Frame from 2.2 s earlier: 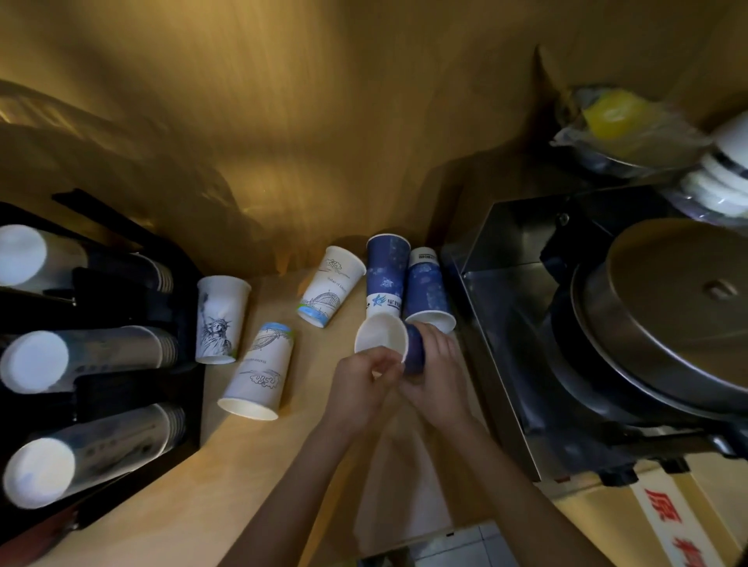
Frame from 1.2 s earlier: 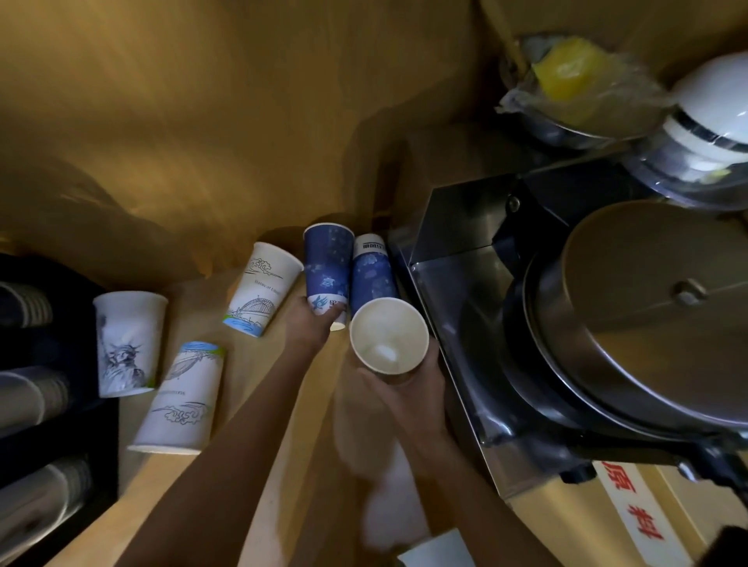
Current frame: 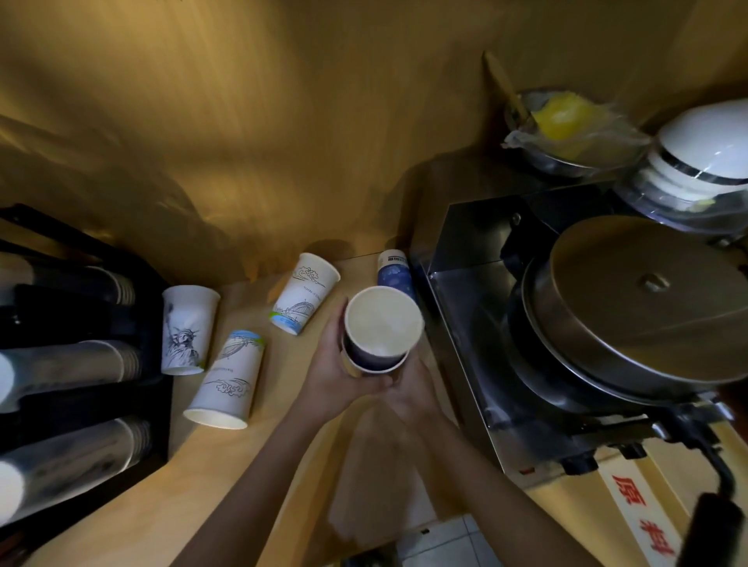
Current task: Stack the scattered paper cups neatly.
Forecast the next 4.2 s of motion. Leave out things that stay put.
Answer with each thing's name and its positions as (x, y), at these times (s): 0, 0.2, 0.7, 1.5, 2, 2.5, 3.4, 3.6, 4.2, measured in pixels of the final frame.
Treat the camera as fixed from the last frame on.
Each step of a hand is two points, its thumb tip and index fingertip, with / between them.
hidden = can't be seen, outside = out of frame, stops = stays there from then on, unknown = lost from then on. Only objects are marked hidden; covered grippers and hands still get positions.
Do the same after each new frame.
dark blue paper cup: (375, 368) (378, 370) (374, 353) (374, 351) (374, 365) (376, 367) (420, 349) (411, 341) (411, 341)
dark blue paper cup: (381, 336) (379, 343) (375, 341) (375, 342) (374, 358) (378, 357) (423, 340) (414, 334) (414, 334)
dark blue paper cup: (395, 274) (395, 274) (394, 283) (388, 237) (381, 313) (381, 332) (424, 319) stops
white printed paper cup: (227, 380) (227, 380) (227, 380) (227, 380) (227, 380) (227, 380) (227, 380) (227, 380) (239, 361)
left hand: (399, 382)/(354, 301) (404, 385)/(354, 297) (396, 379)/(359, 307) (392, 387)/(359, 312) (392, 385)/(357, 317) (400, 378)/(366, 308) (413, 357)/(381, 290) (335, 336)/(316, 300) (249, 376)/(207, 343)
right hand: (368, 375)/(387, 340) (370, 376)/(388, 337) (405, 313)/(398, 281) (432, 204)/(426, 183) (407, 269)/(395, 253) (408, 320)/(399, 296) (440, 285)/(443, 273) (389, 265)/(397, 251) (288, 302)/(314, 286)

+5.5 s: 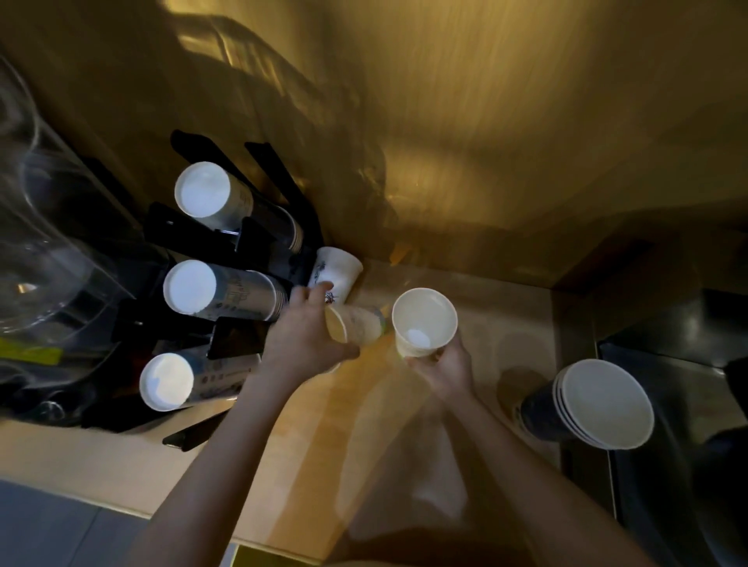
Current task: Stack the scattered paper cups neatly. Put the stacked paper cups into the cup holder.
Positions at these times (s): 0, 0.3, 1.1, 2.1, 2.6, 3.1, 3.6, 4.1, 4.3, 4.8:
white printed paper cup: (422, 327) (424, 329) (425, 342) (419, 342) (420, 338) (422, 334) (351, 289) (174, 312) (130, 335) (130, 374)
white printed paper cup: (352, 325) (407, 272) (433, 319) (421, 323) (421, 327) (423, 325) (344, 319) (163, 345) (122, 368) (136, 386)
white printed paper cup: (334, 274) (334, 274) (334, 274) (364, 230) (427, 311) (425, 314) (338, 347) (159, 370) (119, 392) (145, 396)
left hand: (355, 352)/(330, 286) (416, 312)/(393, 234) (457, 320)/(437, 283) (407, 292)/(369, 243) (441, 350)/(383, 268) (442, 350)/(407, 283) (300, 305)/(354, 344) (128, 470)/(106, 332) (51, 493)/(21, 341) (26, 474)/(9, 344)
right hand: (401, 360)/(433, 321) (398, 363)/(429, 321) (401, 363)/(426, 333) (405, 360)/(435, 322) (401, 364)/(433, 322) (412, 355)/(429, 322) (382, 292)/(368, 242) (89, 450)/(158, 336) (57, 451)/(130, 340) (102, 441)/(155, 346)

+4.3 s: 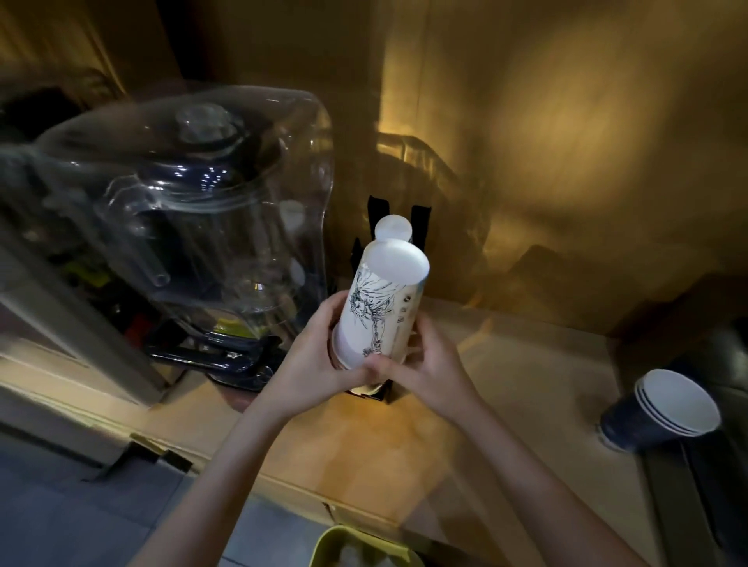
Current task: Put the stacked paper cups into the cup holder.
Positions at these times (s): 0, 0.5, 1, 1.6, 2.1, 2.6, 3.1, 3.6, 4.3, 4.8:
dark blue paper cup: (635, 420) (635, 420) (635, 420) (635, 420) (635, 420) (649, 425) (641, 423) (562, 304) (455, 257) (410, 190)
dark blue paper cup: (647, 414) (647, 414) (647, 414) (647, 414) (647, 414) (664, 418) (652, 418) (570, 320) (452, 272) (410, 205)
dark blue paper cup: (677, 402) (677, 402) (677, 402) (677, 402) (677, 402) (686, 403) (667, 400) (581, 341) (451, 284) (410, 218)
white printed paper cup: (381, 306) (354, 340) (363, 349) (370, 363) (355, 359) stops
white printed paper cup: (374, 326) (358, 348) (363, 356) (372, 369) (362, 361) stops
white printed paper cup: (368, 343) (360, 357) (362, 363) (373, 375) (369, 363) stops
left hand: (387, 372)/(365, 291) (363, 365)/(346, 295) (371, 368)/(355, 313) (384, 351)/(368, 317) (582, 369)/(568, 332) (663, 396)/(632, 404) (648, 408)/(658, 423) (563, 305)/(581, 357) (470, 319)/(440, 262) (449, 181)/(417, 114)
right hand: (364, 361)/(389, 307) (341, 381)/(372, 323) (362, 368)/(373, 338) (389, 355)/(384, 351) (617, 370)/(617, 371) (707, 415)/(720, 409) (691, 424)/(691, 416) (610, 359)/(626, 334) (452, 311)/(468, 266) (399, 234)/(421, 195)

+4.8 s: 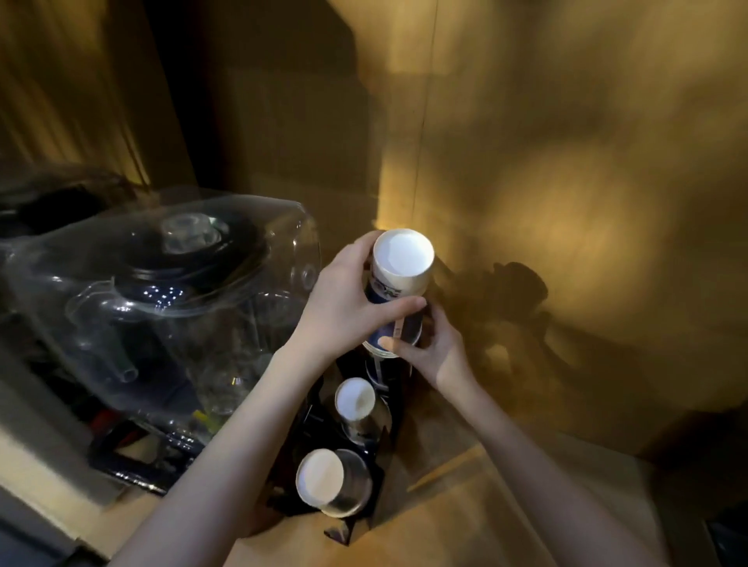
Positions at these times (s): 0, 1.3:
dark blue paper cup: (397, 292) (381, 328)
dark blue paper cup: (395, 309) (381, 332)
left hand: (424, 301)/(394, 231) (397, 338)/(366, 299)

